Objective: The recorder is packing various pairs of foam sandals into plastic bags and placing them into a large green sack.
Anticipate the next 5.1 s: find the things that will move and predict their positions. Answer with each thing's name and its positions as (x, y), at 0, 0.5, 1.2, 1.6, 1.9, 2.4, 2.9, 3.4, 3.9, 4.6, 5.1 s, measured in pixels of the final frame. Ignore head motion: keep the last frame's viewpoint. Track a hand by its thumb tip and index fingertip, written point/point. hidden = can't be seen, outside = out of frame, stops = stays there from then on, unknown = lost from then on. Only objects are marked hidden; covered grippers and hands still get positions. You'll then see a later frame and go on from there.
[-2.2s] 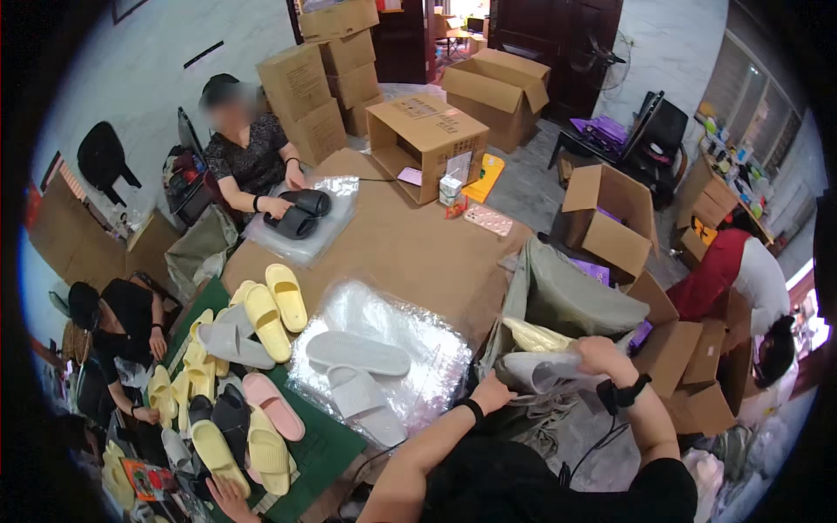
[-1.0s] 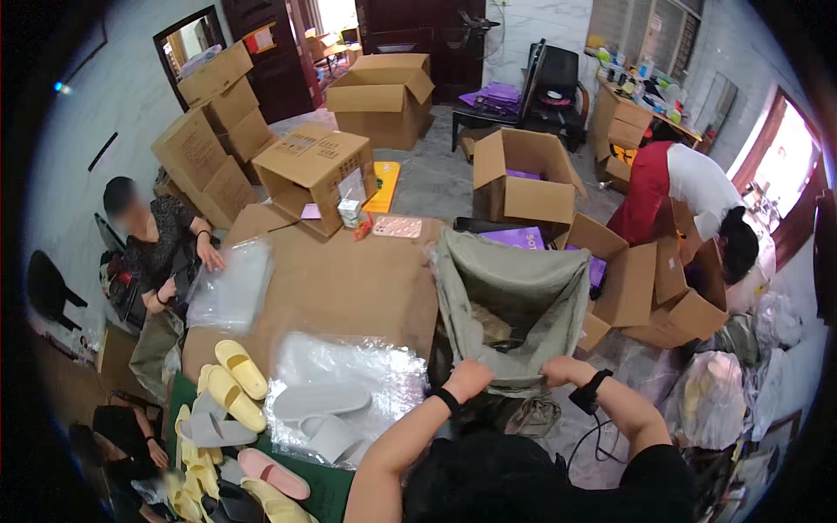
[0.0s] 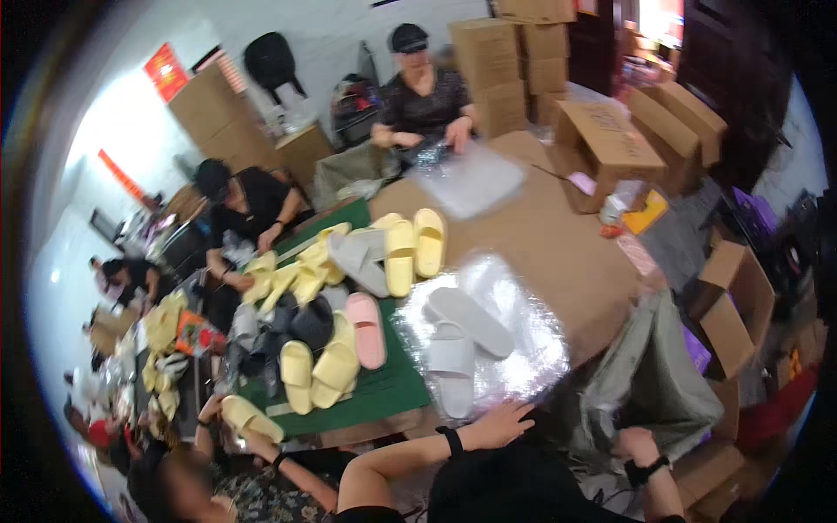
large green sack: (647, 379) (640, 343) stops
light gray foam sandal: (471, 320) (471, 320) (486, 302) (500, 335) (490, 321) (485, 324) (515, 331) (524, 392) (518, 382) (552, 331) (544, 293)
light gray foam sandal: (451, 369) (451, 369) (470, 358) (461, 350) (461, 350) (458, 351) (509, 355) (533, 413) (525, 405) (523, 365) (500, 300)
clear plastic bag: hidden hidden hidden hidden hidden hidden hidden (479, 322) (478, 323) (483, 316) (507, 287)
left hand: (518, 433)/(532, 420) (454, 392)/(439, 372) (449, 364)/(448, 355) (492, 349)/(482, 346) (495, 390)/(489, 393) (483, 402)/(478, 395) (485, 388)/(480, 373) (477, 380)/(477, 361) (481, 366)/(479, 364) (490, 356)/(496, 337) (530, 375)/(548, 360)
right hand: (615, 451)/(625, 446) (492, 369)/(491, 339) (519, 336)/(521, 319) (514, 334)/(509, 336) (508, 332)/(511, 312) (466, 359)/(469, 347) (520, 357)/(514, 346) (546, 410)/(533, 406) (539, 406)/(524, 399) (531, 365)/(537, 358) (516, 314)/(525, 313)

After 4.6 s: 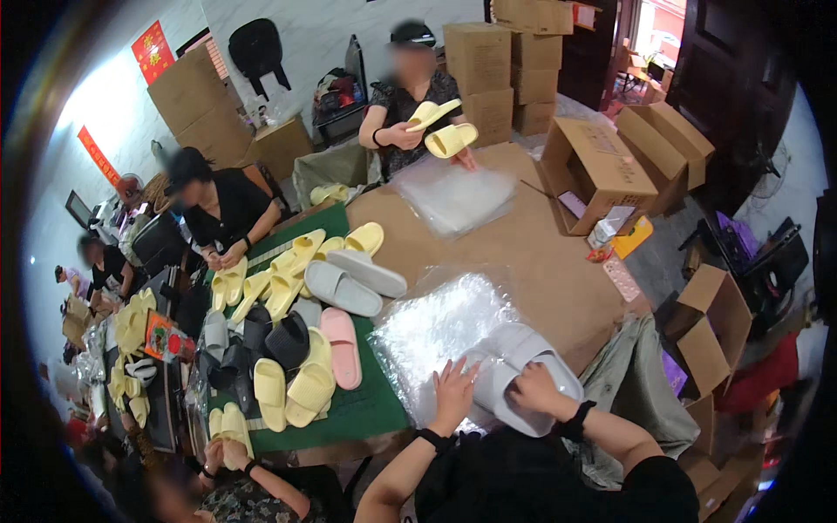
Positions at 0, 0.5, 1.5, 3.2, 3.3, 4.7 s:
light gray foam sandal: (536, 361) (528, 321) (567, 272) stops
light gray foam sandal: (505, 392) (483, 324) (543, 288) stops
clear plastic bag: (464, 340) (490, 311) (563, 289) (559, 301) stops
pair of yellow foam sandals: (290, 394) (290, 394) (290, 394) (308, 388) (310, 386) (450, 357)
left hand: (471, 382)/(477, 364) (512, 404)/(531, 391) (455, 392)/(442, 370) (323, 386)/(320, 380) (324, 387)/(321, 380) (473, 423)/(470, 410)
right hand: (513, 392)/(518, 385) (499, 340)/(507, 339) (577, 293)/(581, 271) (470, 375)/(460, 363) (470, 375)/(458, 362) (438, 392)/(433, 389)

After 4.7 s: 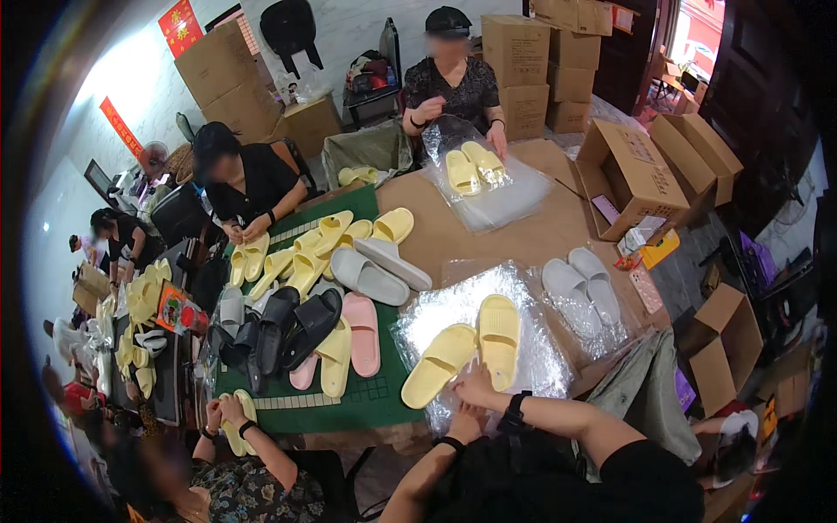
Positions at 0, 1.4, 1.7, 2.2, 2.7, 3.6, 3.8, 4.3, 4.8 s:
pair of yellow foam sandals: (469, 353) (533, 403) (526, 424) (523, 402) (533, 373) (479, 331) (490, 326) (525, 277) (509, 277)
clear plastic bag: hidden (472, 330) (479, 333) (473, 334) (481, 345) (483, 340) (499, 335) (551, 282) (530, 284)
left hand: (484, 421)/(482, 407) (475, 405)/(475, 383) (462, 386)/(463, 382) (468, 374)/(471, 366) (496, 387)/(503, 370) (493, 390)/(496, 376) (418, 417)/(417, 406) outside outside
right hand: (454, 388)/(450, 384) (542, 407)/(532, 392) (534, 429)/(523, 418) (531, 407)/(521, 399) (532, 392)/(529, 378) (500, 376)/(497, 371) (522, 335)/(517, 338) (562, 258)/(559, 253) (543, 260)/(540, 253)

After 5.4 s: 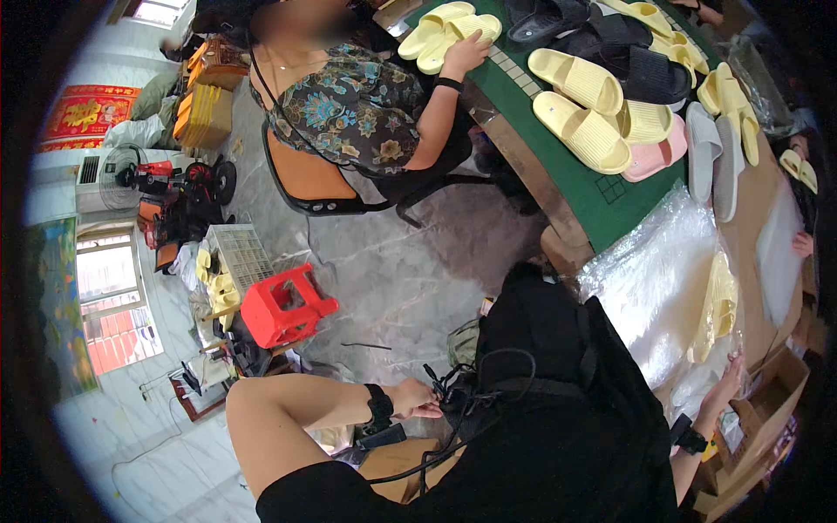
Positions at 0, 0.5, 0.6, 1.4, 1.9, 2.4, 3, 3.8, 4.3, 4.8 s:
pair of yellow foam sandals: (714, 306) (714, 309) (716, 313) (726, 371) stops
clear plastic bag: (708, 327) (709, 325) (711, 326) (712, 379) (707, 387) stops
left hand: (435, 398)/(439, 399) (417, 390)/(419, 391) (405, 357)/(404, 359) (562, 371)/(591, 365) (603, 287)/(608, 278) (637, 280)/(659, 258) (579, 295)/(597, 298) (572, 370)/(622, 392) (559, 332)/(604, 356) (594, 141)/(571, 114)
right hand: (737, 357)/(737, 348) (735, 365)/(730, 359) (744, 364)/(742, 357) (684, 388)/(684, 405) (626, 299)/(645, 284) (631, 327)/(647, 313) (602, 304)/(618, 283) (608, 310)/(613, 295) (608, 315)/(616, 297) (608, 317)/(617, 304)

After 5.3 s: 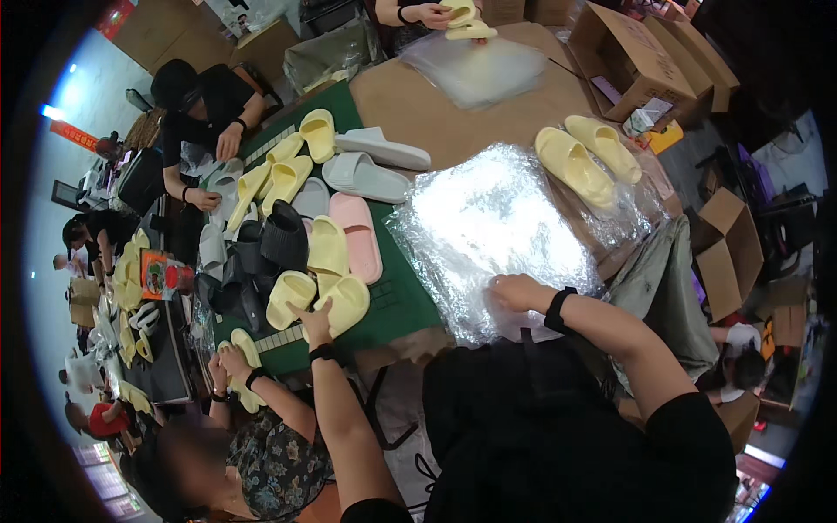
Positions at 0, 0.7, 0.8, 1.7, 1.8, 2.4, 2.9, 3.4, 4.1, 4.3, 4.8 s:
pair of yellow foam sandals: (316, 305) (311, 315) (323, 314) (518, 245) (514, 246) (502, 243) (572, 316) (555, 325) (548, 323) (550, 326) (564, 284)
left hand: (325, 300)/(286, 302) (316, 320)/(315, 319) (319, 319)/(320, 317) (508, 318)/(505, 304) (506, 324)/(505, 307) (503, 326)/(503, 307) (495, 302)/(496, 277) (477, 285)/(477, 264) (476, 290)/(475, 285) (484, 279)/(480, 275) (487, 273)/(489, 254)
right hand: (501, 300)/(496, 291) (498, 303)/(495, 294) (496, 302)/(494, 293) (543, 247)/(552, 222) (541, 250)/(542, 226) (506, 263)/(502, 251) (579, 313)/(569, 307) (559, 327)/(549, 319) (548, 327)/(540, 319) (552, 330)/(541, 322) (556, 292)/(555, 291)

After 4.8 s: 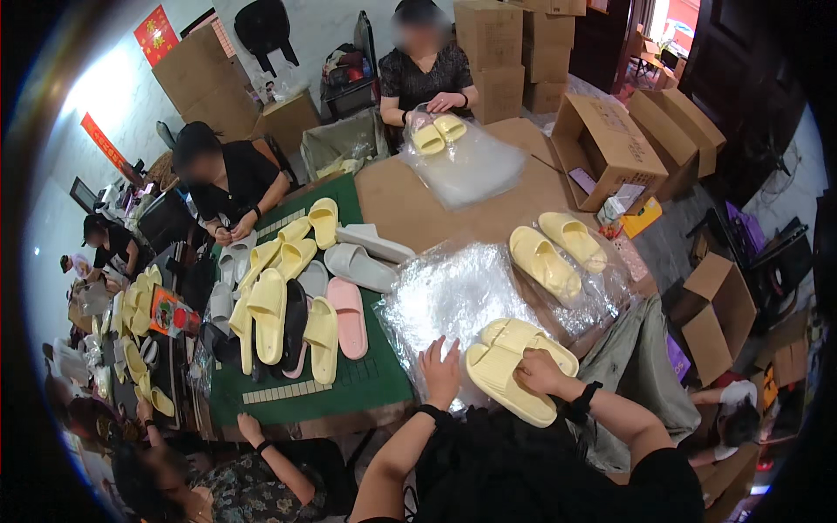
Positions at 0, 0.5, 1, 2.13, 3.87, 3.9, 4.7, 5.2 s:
pair of yellow foam sandals: (521, 367) (492, 312) (491, 317) (558, 255) stops
clear plastic bag: (468, 320) (487, 316) (489, 323) (567, 271) stops
pair of yellow foam sandals: (260, 319) (260, 319) (260, 319) (267, 313) (471, 320) (471, 320) (464, 319) (465, 315)
left hand: (456, 357)/(458, 341) (502, 370)/(508, 356) (505, 334)/(501, 311) (278, 344)/(283, 344) (471, 394)/(471, 368) (471, 395)/(471, 369) (474, 405)/(473, 379) (472, 399)/(476, 377)
right hand: (518, 374)/(518, 373) (479, 341)/(477, 324) (490, 333)/(483, 322) (549, 293)/(549, 277) (513, 349)/(513, 311) (514, 347)/(513, 311) (503, 334)/(505, 310) (466, 334)/(467, 311)

